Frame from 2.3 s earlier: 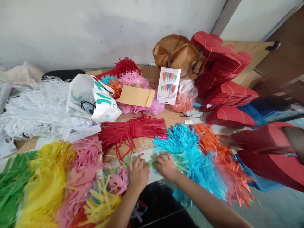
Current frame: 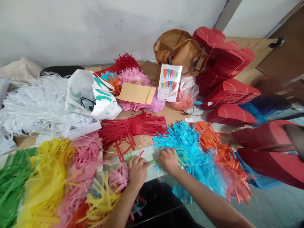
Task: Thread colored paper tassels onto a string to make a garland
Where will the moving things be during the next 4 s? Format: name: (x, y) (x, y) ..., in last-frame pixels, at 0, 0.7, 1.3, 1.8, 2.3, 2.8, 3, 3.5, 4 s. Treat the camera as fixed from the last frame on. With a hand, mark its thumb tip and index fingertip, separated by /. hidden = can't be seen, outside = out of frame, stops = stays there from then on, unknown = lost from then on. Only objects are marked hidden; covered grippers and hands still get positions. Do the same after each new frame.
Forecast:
green paper tassel: (152, 163) (152, 163) (150, 163) (153, 164) (150, 162) outside outside outside hidden
left hand: (145, 166)/(152, 165) (146, 164)/(151, 165) (145, 165)/(146, 167) (147, 167)/(153, 165) (146, 164)/(150, 164) (119, 219)/(126, 216) outside/(119, 219) outside/(109, 226) unknown
right hand: (158, 158)/(159, 160) (156, 160)/(155, 162) (159, 161)/(160, 162) (156, 160)/(157, 162) (151, 161)/(153, 163) outside/(128, 215) outside/(122, 223) (115, 206)/(120, 204) (148, 153)/(144, 154)

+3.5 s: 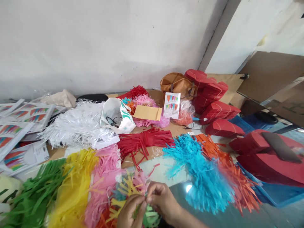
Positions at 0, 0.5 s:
right hand: (148, 188)/(150, 191) (161, 160)/(158, 162)

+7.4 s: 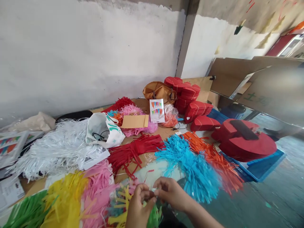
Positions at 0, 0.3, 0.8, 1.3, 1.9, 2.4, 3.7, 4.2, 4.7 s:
green paper tassel: (153, 215) (144, 206) (146, 204) (132, 218) (155, 217) (144, 216) (136, 211) (119, 214) (143, 213)
multicolored tassel garland: (122, 204) (122, 204) (122, 204) (122, 204) (122, 204) (122, 204) (122, 204) (122, 204) (139, 227)
white string: (154, 191) (162, 178) (152, 186) (141, 191) (151, 191) (144, 186) (147, 185) (140, 191) (150, 206)
left hand: (155, 195)/(149, 190) (148, 190)/(149, 182) (144, 188)/(142, 188) (128, 200)/(125, 204) (152, 196)/(151, 202) (140, 197)/(138, 193) (135, 195)/(138, 186) (119, 205)/(124, 208) (139, 200)/(142, 196)
right hand: (152, 193)/(152, 192) (194, 153)/(193, 162) (160, 180)/(159, 182) (150, 195)/(151, 196) (151, 184)/(153, 187) (150, 191)/(155, 194) (197, 157)/(193, 167) unknown

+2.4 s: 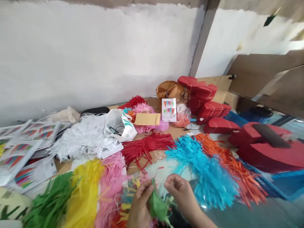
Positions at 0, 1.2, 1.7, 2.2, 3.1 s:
green paper tassel: (158, 205) (150, 199) (134, 199) (156, 203) (196, 195)
multicolored tassel garland: (129, 199) (129, 199) (129, 199) outside outside
white string: (159, 177) (161, 177) (153, 182) (163, 198) (205, 211)
left hand: (155, 187)/(152, 183) (149, 185)/(151, 177) (134, 192)/(138, 195) (153, 190)/(156, 187) outside/(144, 219)
right hand: (165, 183)/(169, 187) (216, 156)/(210, 167) unknown

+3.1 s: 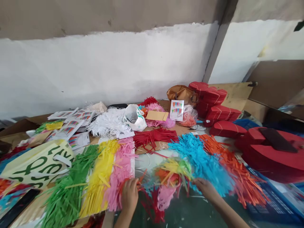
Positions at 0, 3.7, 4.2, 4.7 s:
green paper tassel: (183, 170) (178, 162) (175, 168) (179, 169)
multicolored tassel garland: (166, 185) (158, 164) (157, 171) (160, 170)
white string: (188, 182) (137, 157) (146, 163) (155, 161)
left hand: (135, 184)/(141, 179) (110, 152)/(108, 157) (126, 154)/(126, 154) (147, 158)/(148, 161)
right hand: (191, 178)/(193, 185) (180, 157)/(183, 162) (178, 165)/(180, 169) (180, 164)/(180, 166)

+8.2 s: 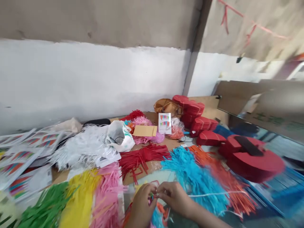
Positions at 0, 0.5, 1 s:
multicolored tassel garland: (154, 212) (178, 223) outside
white string: (204, 195) (210, 220) outside
right hand: (159, 196)/(156, 198) outside outside

